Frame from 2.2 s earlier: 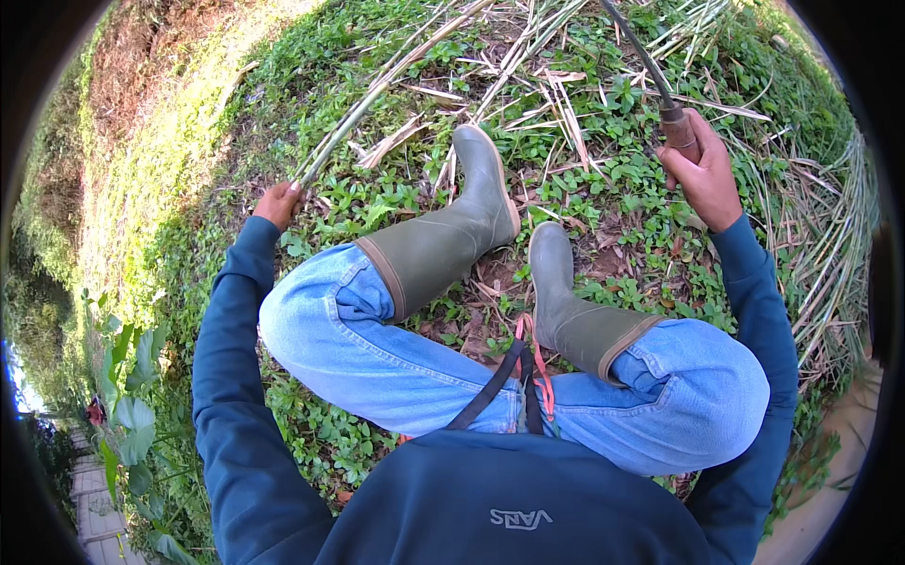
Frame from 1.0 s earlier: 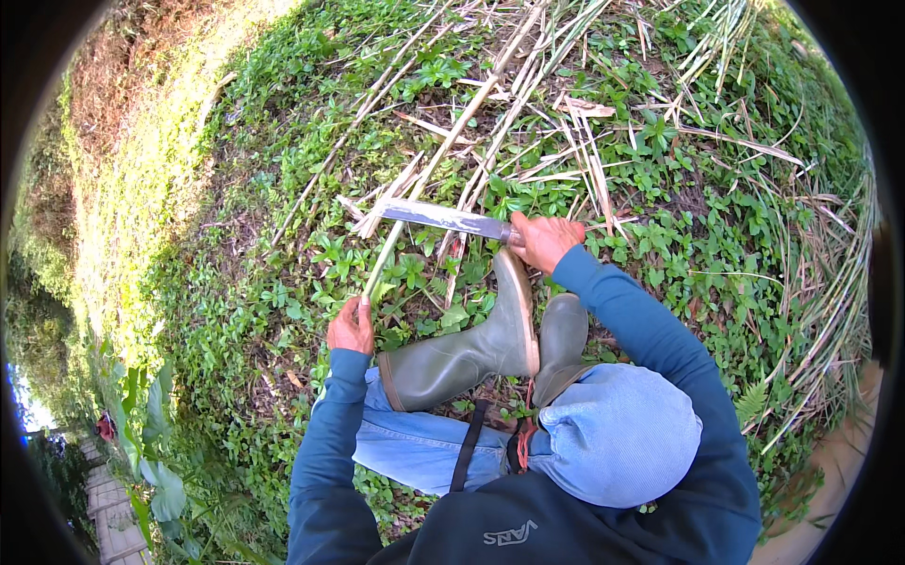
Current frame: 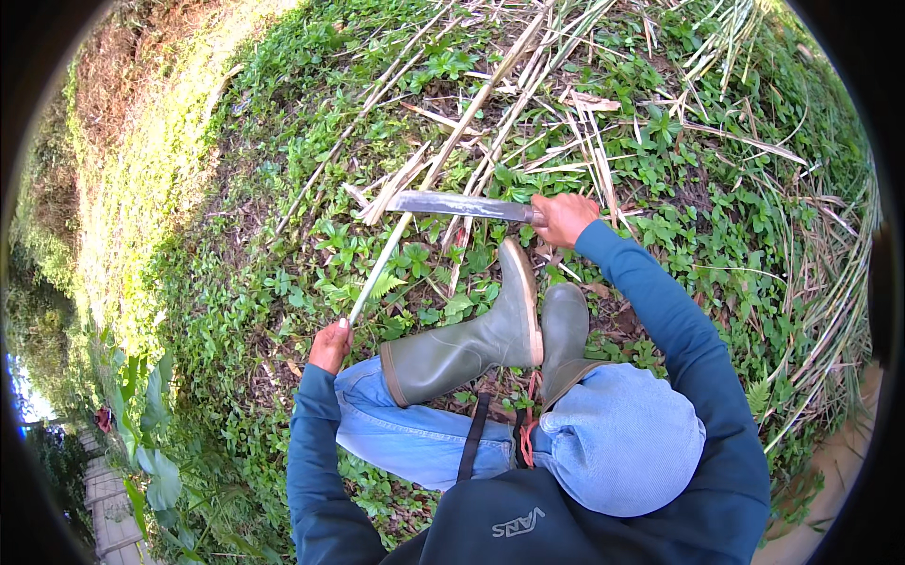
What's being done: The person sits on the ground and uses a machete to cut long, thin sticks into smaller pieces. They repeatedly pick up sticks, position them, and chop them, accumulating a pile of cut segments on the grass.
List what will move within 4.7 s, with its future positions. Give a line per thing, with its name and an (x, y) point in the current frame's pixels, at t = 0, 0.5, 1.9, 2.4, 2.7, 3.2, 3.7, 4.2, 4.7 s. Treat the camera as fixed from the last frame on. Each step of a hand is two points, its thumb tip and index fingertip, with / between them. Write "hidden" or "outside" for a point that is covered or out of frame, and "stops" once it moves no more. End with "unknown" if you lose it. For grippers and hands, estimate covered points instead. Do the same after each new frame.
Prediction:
machete with wooden handle: (481, 209) (509, 142) (453, 201) (522, 128) (510, 135) (495, 178) (516, 144) (520, 120) (506, 123)
long pale green cane stalk: (450, 144) (460, 136) (444, 128) (452, 143) (453, 143) (449, 148) (451, 151) (433, 150) (461, 143)
left hand: (345, 318)/(349, 340) (347, 313)/(352, 338) (343, 312)/(348, 330) (335, 341)/(341, 364) (333, 337)/(338, 364) (334, 342)/(340, 365) (346, 323)/(343, 320) (349, 283)/(342, 285) (339, 303)/(342, 312)
right hand: (542, 217)/(548, 207) (543, 194)/(548, 188) (516, 226)/(520, 212) (545, 190)/(550, 184) (541, 193)/(546, 189) (548, 201)/(554, 196) (551, 188)/(557, 186) (557, 174)/(563, 169) (551, 173)/(559, 169)

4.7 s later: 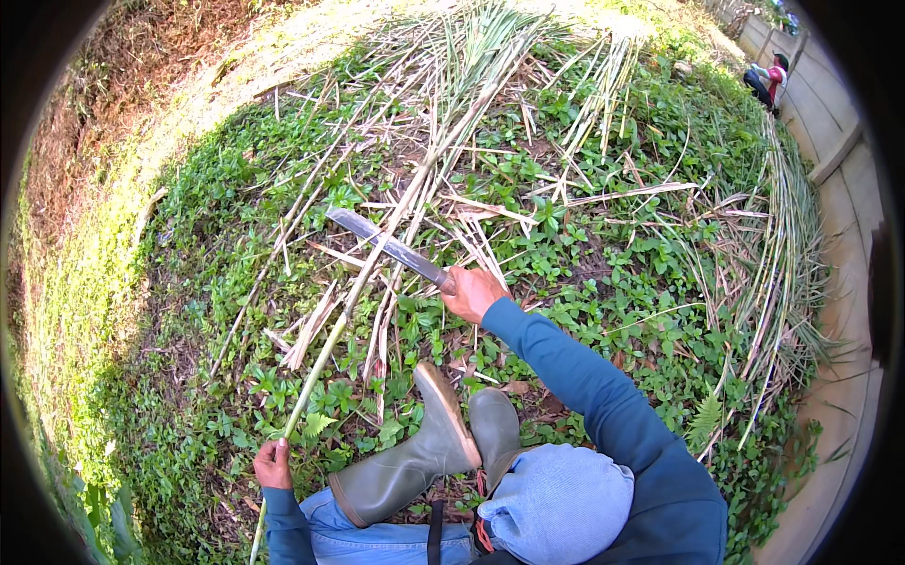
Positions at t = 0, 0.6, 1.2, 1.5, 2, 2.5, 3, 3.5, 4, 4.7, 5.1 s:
machete with wooden handle: (400, 253) (440, 292) (475, 253) (452, 283) (442, 340) (491, 244) (449, 295) (485, 248) (452, 321) (467, 297) (473, 289)
long pale green cane stalk: (365, 274) (396, 320) (390, 336) (386, 338) (378, 343) (384, 327) (383, 335) (378, 335) (374, 354) (383, 352) (385, 346)
left hand: (281, 440)/(286, 448) (349, 397)/(344, 394) (327, 425)/(330, 441) (332, 418)/(330, 429) (335, 422)/(328, 419) (333, 417)/(327, 416) (325, 419)/(327, 424) (331, 421)/(325, 424) (335, 432)/(327, 433) (332, 448)/(321, 446) (350, 401)/(339, 387)
right hand: (448, 292)/(455, 285) (471, 330)/(483, 315) (501, 305)/(508, 299) (484, 335)/(492, 328) (498, 344)/(504, 331) (502, 295)/(513, 289) (504, 304)/(508, 293) (499, 307)/(509, 302) (505, 328)/(511, 316) (517, 313)/(524, 304) (511, 327)/(520, 320)

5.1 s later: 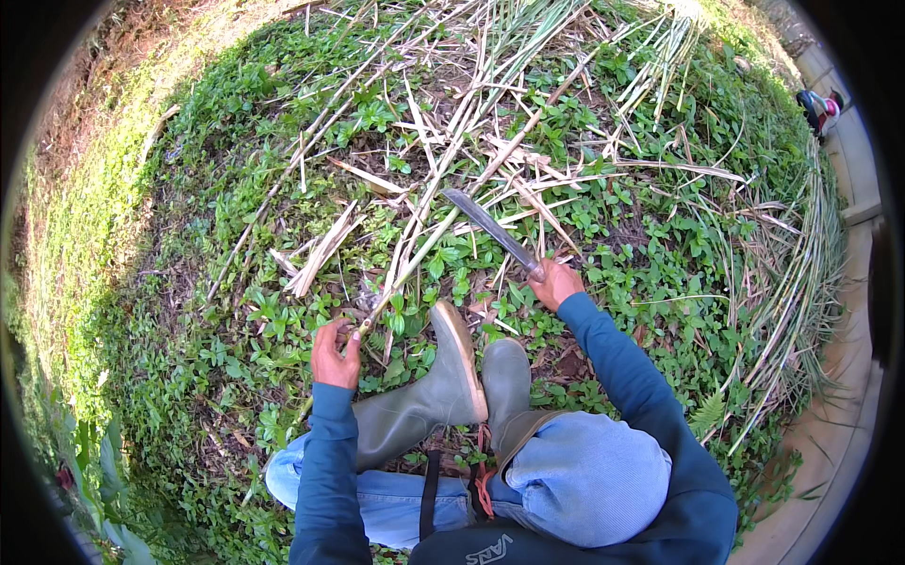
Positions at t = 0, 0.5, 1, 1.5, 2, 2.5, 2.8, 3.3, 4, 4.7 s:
machete with wooden handle: (499, 233) (487, 207) (467, 254) (452, 278) (514, 191) (446, 285) (457, 270) (498, 210) (517, 188) (493, 226)
long pale green cane stalk: (399, 282) (381, 253) (378, 296) (376, 295) (378, 289) (362, 302) (365, 300) (367, 298) (367, 304) (358, 307)
left hand: (353, 340)/(344, 323) (360, 284)/(357, 273) (318, 387)/(317, 381) (321, 378)/(318, 381) (314, 378)/(314, 386) (310, 378)/(311, 388) (310, 377)/(315, 393) (316, 378)/(315, 384) (312, 384)/(312, 399) (309, 394)/(304, 398)
right hand: (534, 279)/(544, 274) (527, 262)/(537, 257) (527, 275)/(535, 266) (510, 295)/(518, 282) (528, 246)/(536, 243) (507, 290)/(516, 280) (513, 291)/(520, 279) (522, 271)/(532, 264) (540, 251)/(550, 244) (540, 260)/(546, 254)

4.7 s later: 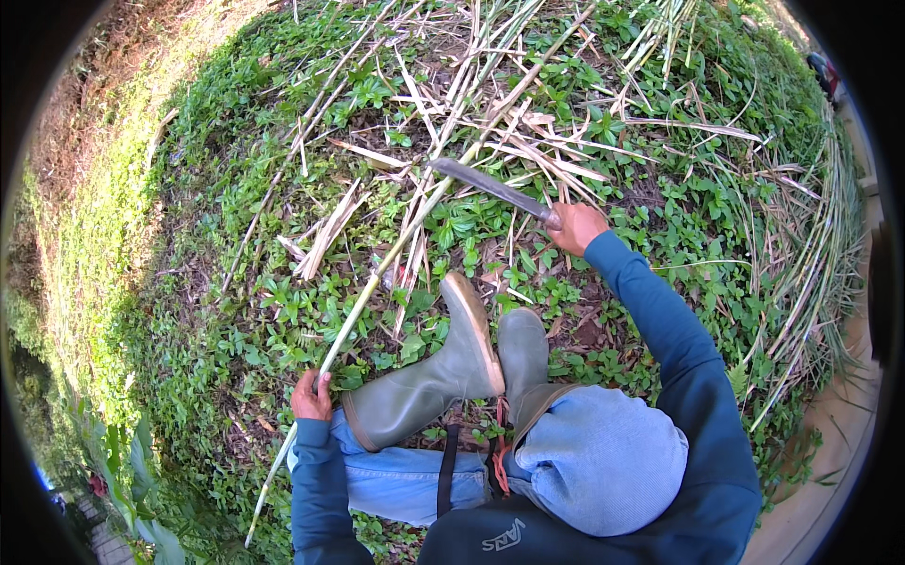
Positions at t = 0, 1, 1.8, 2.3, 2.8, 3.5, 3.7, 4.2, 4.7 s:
machete with wooden handle: (502, 192) (503, 183) (476, 243) (503, 177) (480, 205) (503, 168) (462, 253) (519, 162) (458, 258)
long pale green cane stalk: (371, 284) (364, 300) (350, 310) (358, 312) (383, 272) (356, 316) (355, 321) (349, 315) (335, 334)
left hand: (326, 375)/(322, 379) (312, 376)/(318, 398) (306, 393)/(307, 397) (316, 382)/(308, 382) (379, 294)/(366, 290) (317, 383)/(316, 394) (317, 386)/(314, 398) (319, 382)/(315, 390) (316, 386)/(309, 397)
right hand: (553, 225)/(560, 219) (546, 236)/(555, 224) (539, 247)/(544, 236) (537, 228)/(543, 220) (524, 244)/(530, 235) (536, 227)/(543, 217) (531, 247)/(536, 234) (547, 221)/(556, 216) (521, 256)/(529, 249)

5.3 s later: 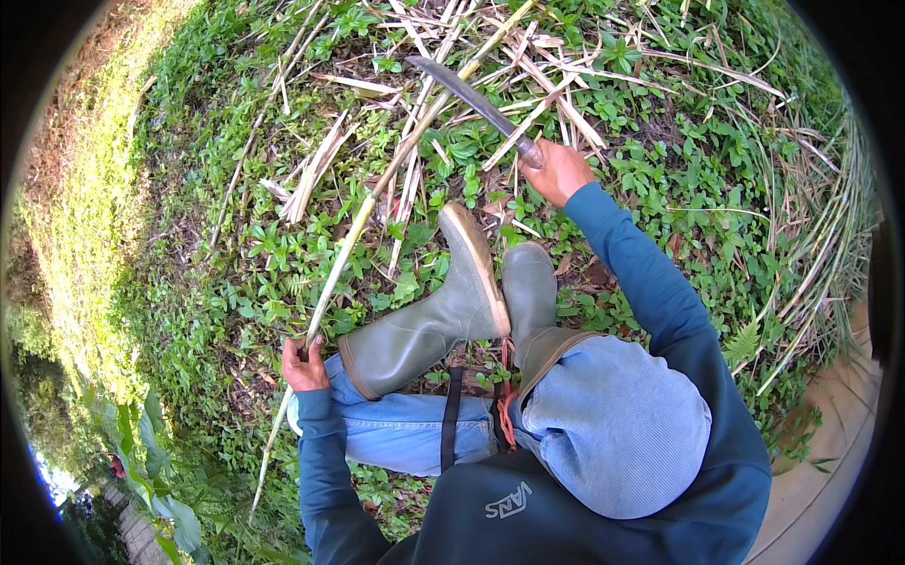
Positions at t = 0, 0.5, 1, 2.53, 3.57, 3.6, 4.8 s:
machete with wooden handle: (485, 110) (469, 174) (510, 108) (519, 97) (462, 144) (458, 152) (511, 95)
long pale green cane stalk: (337, 270) (341, 274) (349, 285) (338, 268) (332, 255) (328, 260) (326, 321)
left hand: (316, 337)/(308, 348) (316, 344)/(306, 353) (317, 341)/(314, 338) (298, 336)/(309, 353) (324, 282)/(318, 279) (320, 291)/(315, 289) (282, 418)/(283, 440)
right hand: (527, 168)/(539, 164) (546, 188)/(554, 180) (548, 172)/(554, 165) (545, 164)/(555, 156) (524, 193)/(534, 177) (523, 196)/(533, 179) (543, 150)/(551, 145)

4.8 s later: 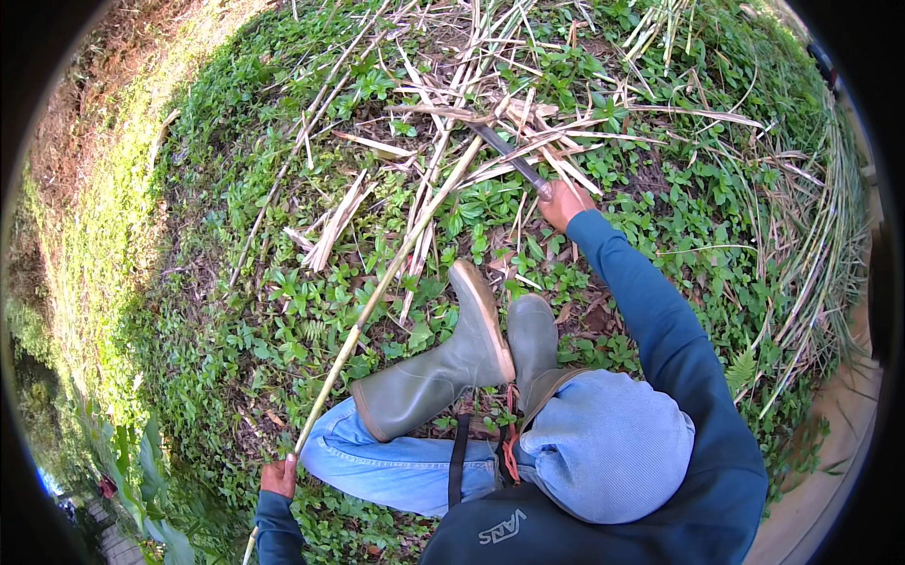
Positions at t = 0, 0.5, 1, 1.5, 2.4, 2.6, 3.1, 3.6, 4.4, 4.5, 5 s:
machete with wooden handle: (512, 157) (482, 213) (478, 200) (473, 222) (477, 207) (501, 169) (493, 176) (484, 190) (494, 202) (513, 175) (529, 165)
long pale green cane stalk: (337, 367) (327, 381) (328, 385) (320, 398) (306, 397) (304, 390) (306, 398) (295, 398) (284, 394) (284, 393) (273, 392)
left hand: (289, 456)/(289, 478) (285, 466)/(282, 479) (284, 468)/(289, 494) (275, 479)/(278, 498) (258, 490)/(252, 492) (253, 488)/(246, 486) (256, 491)/(252, 500) (245, 493)/(239, 497) (232, 488)/(227, 490) (231, 485)/(226, 486) (221, 489)/(208, 486)
right hand: (541, 208)/(548, 203) (543, 229)/(548, 220) (519, 245)/(527, 236) (533, 231)/(541, 223) (532, 233)/(540, 230) (536, 222)/(543, 219) (523, 233)/(532, 232) (534, 230)/(544, 226) (545, 239)/(551, 234) (547, 228)/(553, 226) (561, 214)/(571, 211)

